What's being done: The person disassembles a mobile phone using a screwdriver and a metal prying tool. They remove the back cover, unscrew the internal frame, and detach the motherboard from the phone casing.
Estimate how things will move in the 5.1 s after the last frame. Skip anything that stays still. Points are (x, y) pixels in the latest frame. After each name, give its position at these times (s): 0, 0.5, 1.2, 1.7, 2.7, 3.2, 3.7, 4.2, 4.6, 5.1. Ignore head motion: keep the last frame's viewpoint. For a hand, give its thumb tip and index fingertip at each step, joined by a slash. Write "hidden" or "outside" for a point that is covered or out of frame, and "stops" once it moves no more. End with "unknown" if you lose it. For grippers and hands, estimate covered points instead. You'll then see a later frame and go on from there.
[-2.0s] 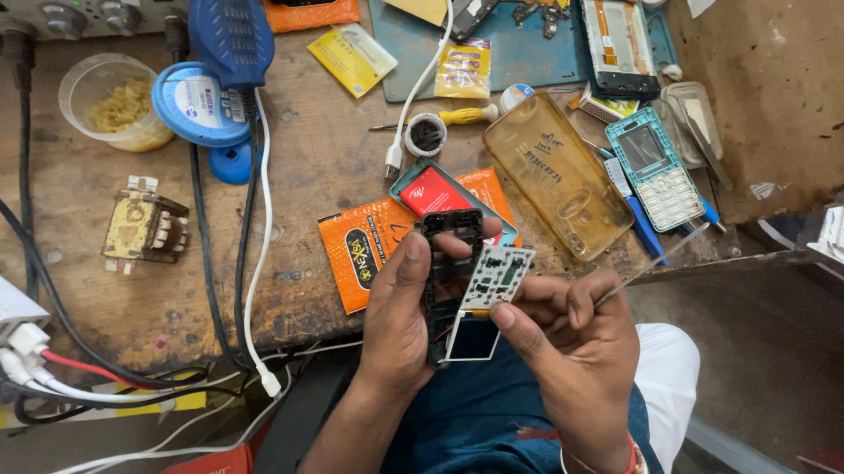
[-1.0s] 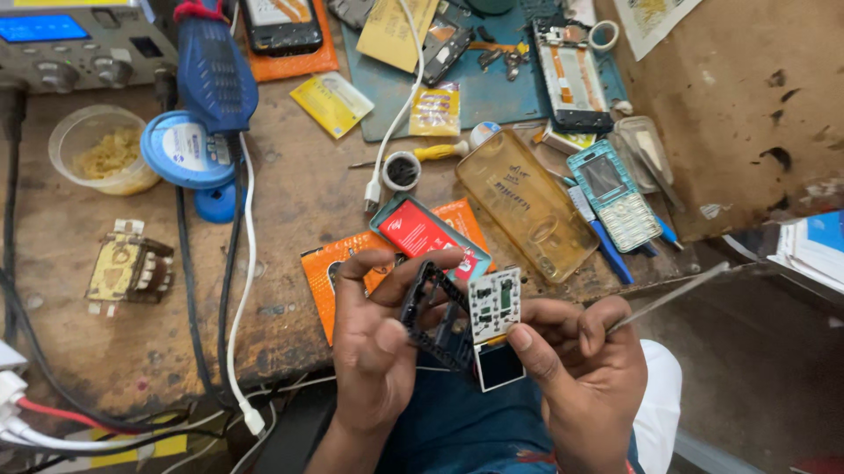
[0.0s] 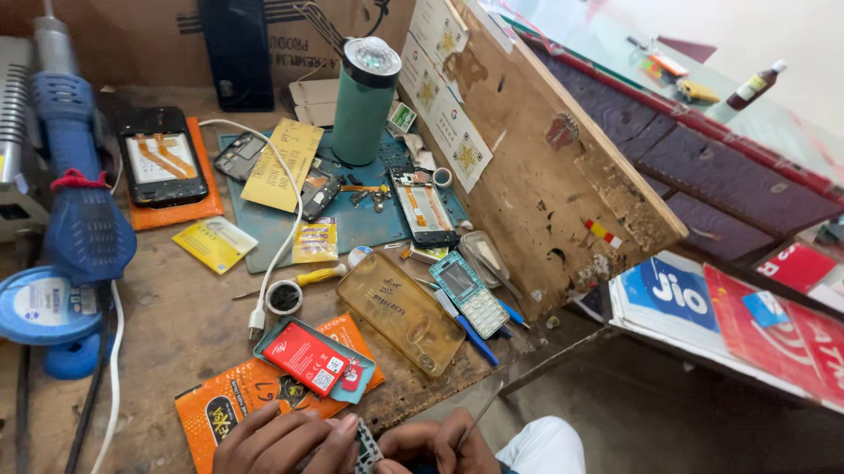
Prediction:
black plastic phone frame: (315, 459) (313, 463) (320, 443) (300, 470) (302, 466) (321, 467) (331, 459) (329, 441) (339, 434) (341, 405)
green phone motherboard with screen: (365, 450) (370, 450) (383, 453) (390, 472) outside outside outside outside outside outside
flat metal prying tool: (480, 415) (508, 419) (542, 440) outside hidden hidden hidden hidden hidden (538, 419)
left hand: (350, 440)/(348, 427) (357, 451)/(350, 440) outside/(354, 454) outside/(360, 472) outside/(354, 472) outside outside/(340, 458) outside outside outside
right hand: (391, 458)/(434, 442) (404, 455)/(450, 446) (419, 468)/(473, 462) (418, 462)/(470, 469) (401, 455)/(429, 448) (405, 462)/(439, 461) outside outside outside outside

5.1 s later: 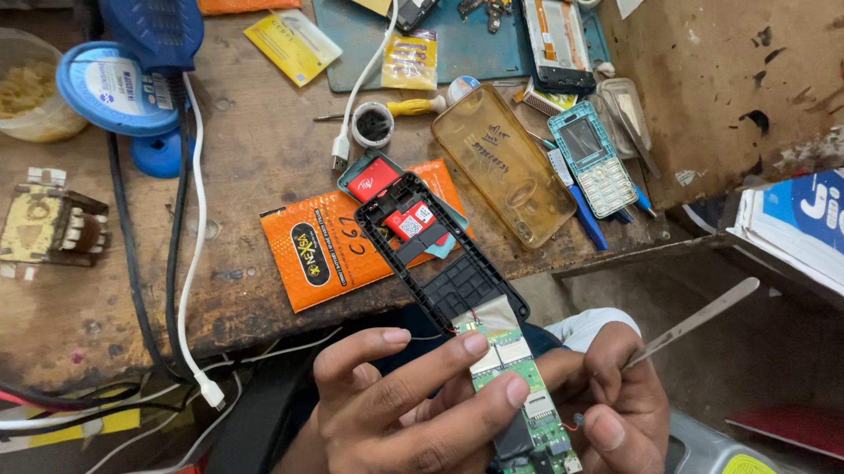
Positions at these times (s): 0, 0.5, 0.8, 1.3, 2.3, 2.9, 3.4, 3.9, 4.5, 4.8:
black plastic phone frame: (438, 253) (441, 255) (461, 248) (522, 219) (515, 218) (553, 209) (564, 214) (539, 223) (521, 225) (506, 231)
green phone motherboard with screen: (517, 395) (516, 395) (518, 384) (519, 339) (508, 346) (528, 330) (533, 330) (522, 343) (517, 361) (507, 364)
flat metal prying tool: (692, 323) (697, 326) (694, 314) (726, 400) (710, 378) (716, 387) (714, 374) (710, 365) (707, 341) (696, 339)
small black tape strip: (510, 437) (513, 435) (514, 415) (498, 368) (484, 370) (504, 355) (508, 351) (495, 369) (484, 384) (476, 384)
left hand: (474, 367)/(487, 424) (485, 388)/(498, 415) (487, 409)/(480, 426) (488, 395)/(492, 386) (471, 372)/(465, 374) (499, 388)/(491, 358) (502, 374)/(491, 357) (491, 361)/(474, 363) (466, 383)/(449, 368) (455, 378)/(437, 369)
right hand: (605, 415)/(599, 386) (597, 429)/(598, 392) (565, 416)/(600, 395) (537, 391)/(603, 389) (525, 397)/(588, 389) (533, 384)/(597, 392) (536, 379)/(595, 390) (533, 385)/(590, 385) (535, 390)/(589, 377) (524, 389)/(580, 378)

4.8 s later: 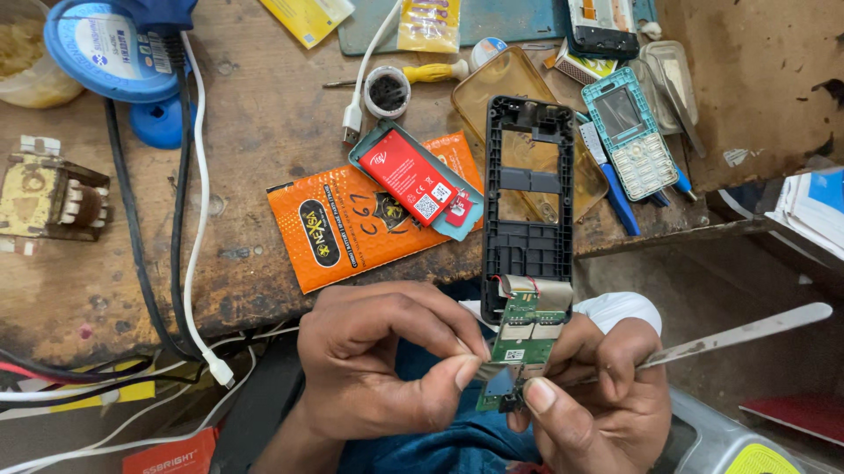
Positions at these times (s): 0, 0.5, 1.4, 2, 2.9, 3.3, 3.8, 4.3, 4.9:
black plastic phone frame: (529, 207) (531, 219) (529, 205) (412, 246) (268, 158) (278, 182) (281, 193) (290, 189) (272, 210)
green phone motherboard with screen: (524, 349) (535, 356) (542, 337) (439, 362) (304, 262) (308, 288) (294, 299) (293, 330) (325, 361)
flat metal prying tool: (738, 334) (738, 347) (727, 308) (596, 317) (524, 254) (439, 251) (417, 233) (497, 276) (513, 280)
small black tape strip: (491, 370) (335, 317) (275, 262) (245, 235) stops
left hand: (469, 365)/(450, 355) (324, 301)/(309, 295) (284, 271)/(265, 241) (421, 393)/(412, 363) (299, 282)/(266, 263) (306, 302)/(279, 275) (274, 320)/(236, 272) (265, 342)/(270, 271) (304, 363)/(310, 295)
right hand: (541, 377)/(602, 367) (554, 378)/(610, 371) (565, 376)/(617, 371) (473, 390)/(515, 371) (433, 309)/(479, 303) (376, 280)/(408, 255) (371, 266)/(397, 244) (376, 291)/(428, 288) (380, 335)/(444, 317)

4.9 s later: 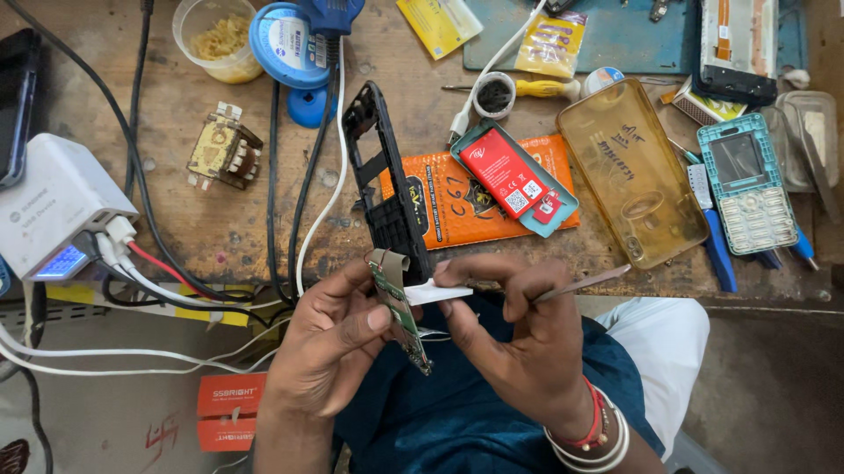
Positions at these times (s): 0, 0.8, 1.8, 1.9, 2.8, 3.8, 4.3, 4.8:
black plastic phone frame: (385, 182) (406, 179) (343, 255) (343, 286) (338, 254) (327, 247) stops
green phone motherboard with screen: (400, 313) (417, 305) (379, 309) (382, 314) (378, 281) (380, 276) (367, 277) (370, 276)
flat metal prying tool: (583, 282) (559, 249) (524, 217) (557, 183) (454, 198) (406, 243) (406, 264) (411, 258)
white charging cable: (342, 171) (342, 171) (342, 171) (342, 171) (342, 171) (342, 171) (342, 171) (291, 177)
left hand: (382, 311)/(397, 260) (390, 316)/(390, 252) (355, 313)/(350, 259) (359, 315)/(350, 262) (354, 302)/(261, 272) (355, 291)/(245, 260) (324, 311)/(218, 274) (256, 295)/(174, 266)
right hand: (449, 304)/(510, 299) (461, 283)/(502, 281) (427, 265)/(490, 240) (424, 267)/(486, 243) (388, 236)/(428, 225) (372, 265)/(380, 234) (368, 272)/(384, 244) (381, 259)/(385, 245)

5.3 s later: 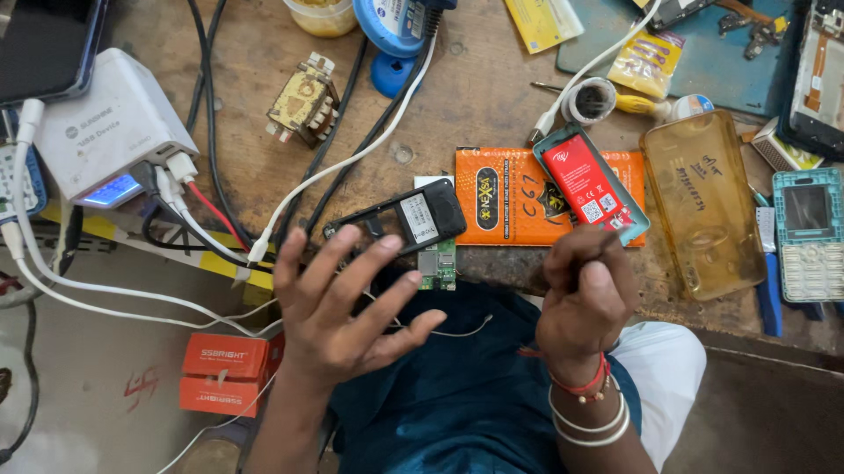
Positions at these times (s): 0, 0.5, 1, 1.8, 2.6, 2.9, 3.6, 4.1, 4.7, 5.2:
flat metal prying tool: (609, 241) (600, 319) (561, 265) (571, 251) (568, 239) (549, 252) (578, 186) (536, 199) (501, 228) (494, 182)
orange packet: (543, 196) (543, 196) (543, 196) (543, 196) (543, 196) (543, 196) (539, 191) (559, 186) stops
teal back cover with red battery: (591, 184) (591, 184) (591, 184) (591, 184) (591, 184) (591, 184) (591, 184) (604, 182) stops
left hand: (435, 310)/(408, 275) (426, 292)/(419, 265) (423, 288)/(413, 264) (427, 289)/(410, 265) (425, 290)/(411, 265) (428, 292)/(411, 268) (428, 294)/(419, 270) (427, 290)/(416, 271) (432, 308)/(415, 264) (425, 309)/(406, 262)
right hand: (583, 256)/(564, 241) (527, 317)/(544, 319) (458, 292)/(500, 297) (468, 287)/(508, 286) (468, 287)/(508, 283) (457, 280)/(496, 278) (480, 240)/(506, 237) (480, 251)/(499, 228) (443, 243)/(476, 253) (497, 231)/(513, 229)

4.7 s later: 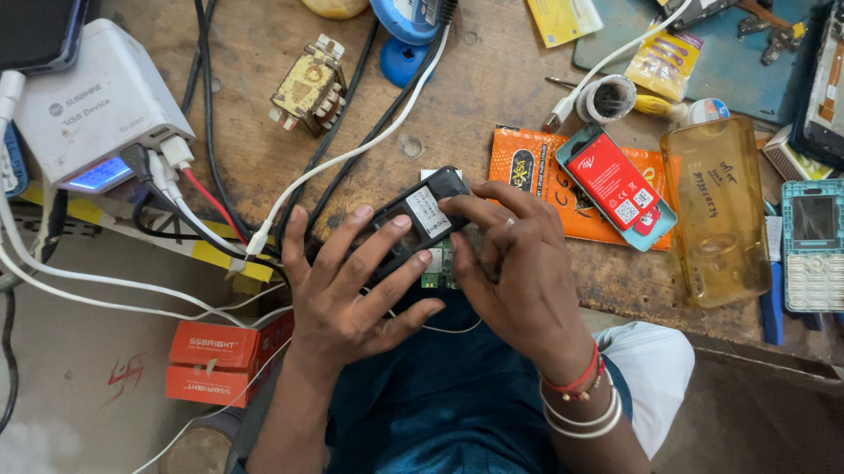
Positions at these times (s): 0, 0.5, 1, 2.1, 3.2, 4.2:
green phone motherboard with screen: (440, 262) (439, 256) (443, 245) stops
flat metal prying tool: (508, 226) (503, 180) (497, 133) stops
small white round container: (607, 100) (607, 100) (607, 100) (544, 29) (517, 36) (517, 36)
metal tweezers: hidden hidden hidden hidden outside (693, 326)
left hand: (444, 307)/(427, 263) (438, 308)/(419, 260) (485, 390)/(482, 344) (509, 386)/(496, 354) (514, 395)/(499, 371) (498, 416)/(465, 395)
right hand: (459, 241)/(497, 252) (516, 230)/(533, 229) (527, 188)/(541, 153) (569, 33)/outside outside (673, 328)/(692, 301)

